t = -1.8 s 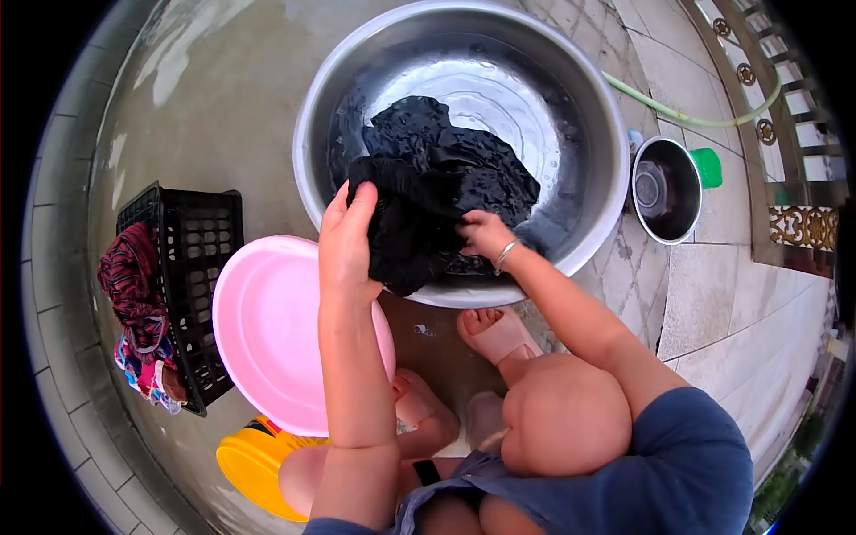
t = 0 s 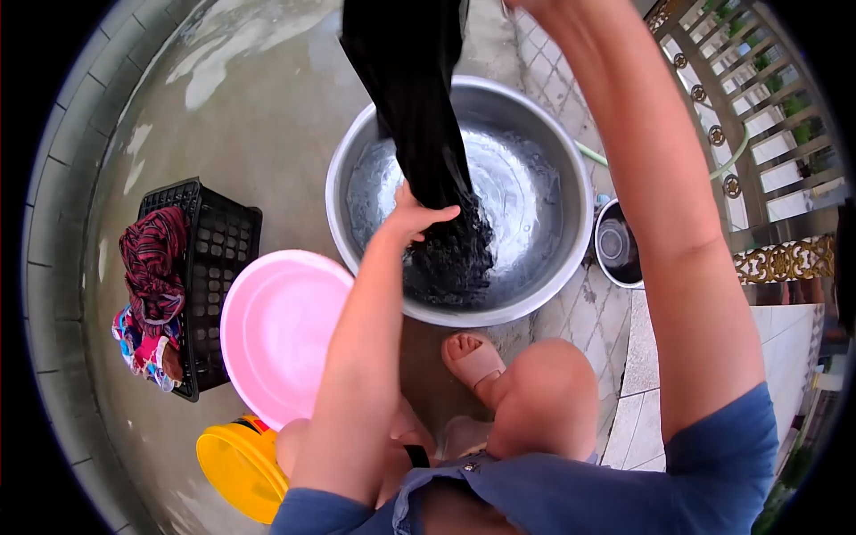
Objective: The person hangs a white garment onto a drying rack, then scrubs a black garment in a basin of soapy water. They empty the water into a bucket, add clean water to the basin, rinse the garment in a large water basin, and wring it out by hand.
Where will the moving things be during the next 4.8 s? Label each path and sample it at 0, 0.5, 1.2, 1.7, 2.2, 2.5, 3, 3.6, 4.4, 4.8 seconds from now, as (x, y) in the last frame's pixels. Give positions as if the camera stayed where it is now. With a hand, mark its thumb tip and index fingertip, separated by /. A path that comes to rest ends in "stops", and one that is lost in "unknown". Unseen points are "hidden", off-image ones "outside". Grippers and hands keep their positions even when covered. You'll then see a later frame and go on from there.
black garment: hidden (436, 115) (434, 197) (433, 201) (435, 213) (437, 227) (449, 235) (451, 210) (459, 233) (458, 251)

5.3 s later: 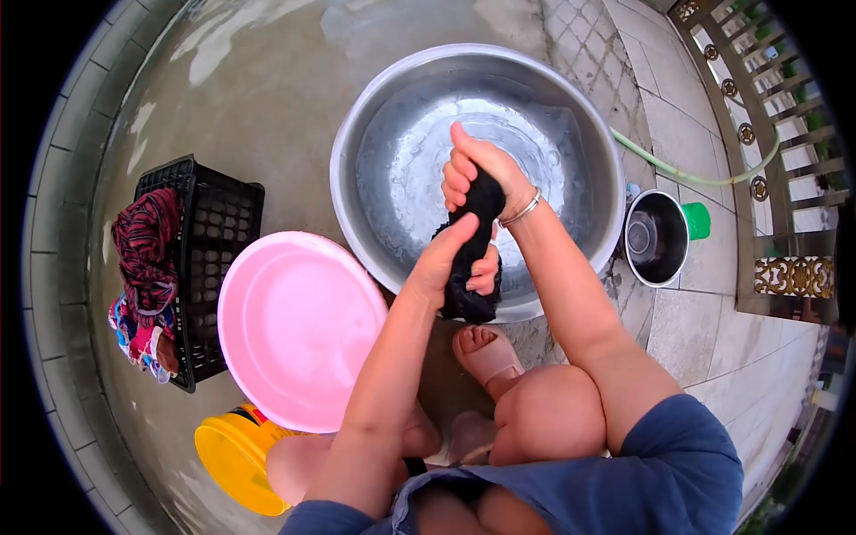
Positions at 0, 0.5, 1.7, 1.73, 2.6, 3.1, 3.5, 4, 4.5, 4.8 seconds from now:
black garment: (475, 241) (473, 260) (450, 188) (456, 184) (483, 241) (469, 256) (462, 249) (456, 271) (410, 219) (383, 218)
left hand: (468, 214)/(492, 241) (484, 221)/(461, 220) (386, 143)/(448, 148) (388, 148)/(453, 145) (466, 198)/(509, 199) (503, 228)/(491, 213) (475, 202)/(458, 192) (474, 240)/(477, 235) (408, 180)/(409, 180) (322, 177)/(359, 165)
right hand: (461, 124)/(479, 172) (435, 156)/(449, 182) (454, 202)/(451, 166) (454, 190)/(452, 159) (511, 128)/(459, 138) (439, 166)/(447, 187) (423, 150)/(436, 171) (421, 161)/(431, 195) (441, 104)/(407, 123) (436, 301)/(446, 191)

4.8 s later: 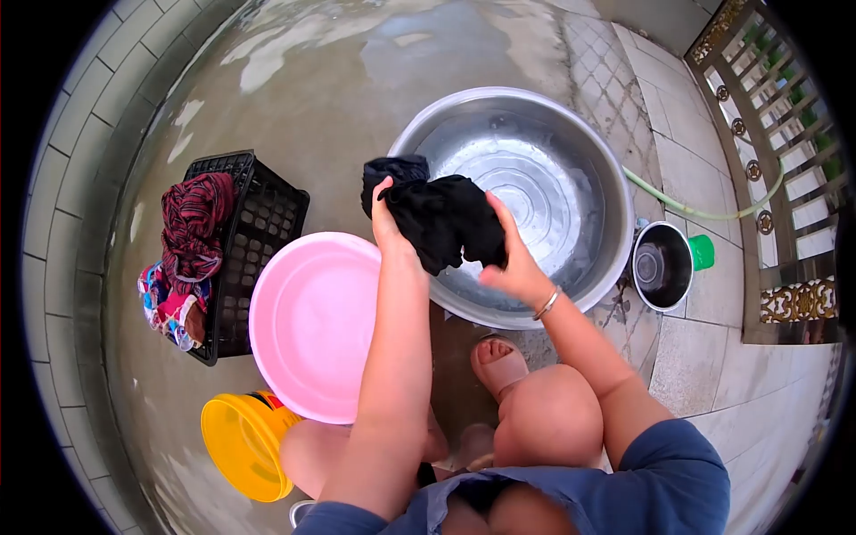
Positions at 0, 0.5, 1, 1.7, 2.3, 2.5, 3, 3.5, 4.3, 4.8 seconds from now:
black garment: (435, 214) (428, 227) (535, 203) (435, 29) hidden hidden hidden hidden hidden hidden
left hand: (387, 178)/(416, 174) (416, 205)/(438, 201) (499, 209)/(501, 183) (411, 105)/(421, 114) unknown
right hand: (473, 278)/(486, 197) (438, 265)/(445, 241) (474, 185)/(463, 189) outside unknown

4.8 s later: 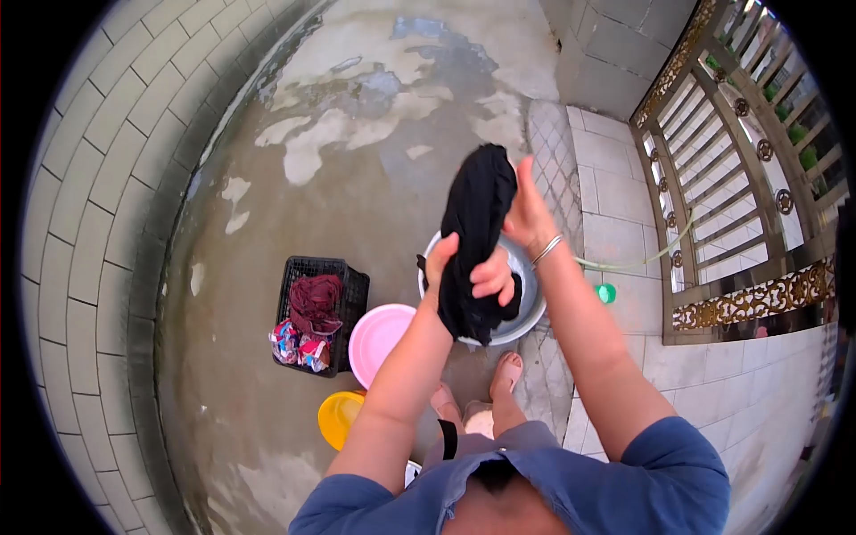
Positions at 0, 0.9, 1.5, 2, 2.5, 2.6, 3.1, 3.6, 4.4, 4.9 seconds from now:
black garment: (475, 241) (491, 262) (527, 261) (503, 298) (471, 252) (465, 250) (500, 278) (477, 293) (488, 290) (493, 301)
left hand: (444, 234)/(506, 227) (487, 238)/(506, 254) (535, 246)/(546, 264) (529, 273)/(513, 282) (480, 237)/(479, 244) (472, 234)/(475, 243) (496, 304)/(491, 281) (489, 291)/(479, 286) (483, 296)/(504, 286) (505, 293)/(506, 300)
right hand: (526, 157)/(479, 159) (497, 187)/(488, 190) (552, 171)/(556, 211) (503, 217)/(508, 238) (525, 258)/(504, 276) (512, 282)/(486, 301) (495, 264)/(484, 270) (477, 273)/(490, 278) (529, 285)/(496, 290) (484, 263)/(491, 267)

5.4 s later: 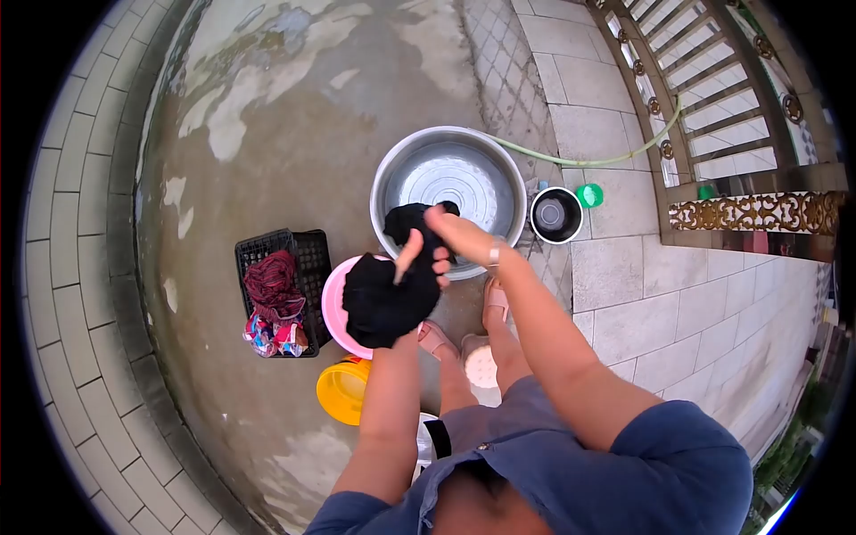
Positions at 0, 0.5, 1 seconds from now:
black garment: (401, 278) (438, 288) (426, 281)
left hand: (418, 243)/(440, 236) (439, 271)/(469, 281) (457, 262)/(467, 267)
right hand: (442, 216)/(439, 235) (455, 206)/(436, 211) (433, 243)/(454, 214)

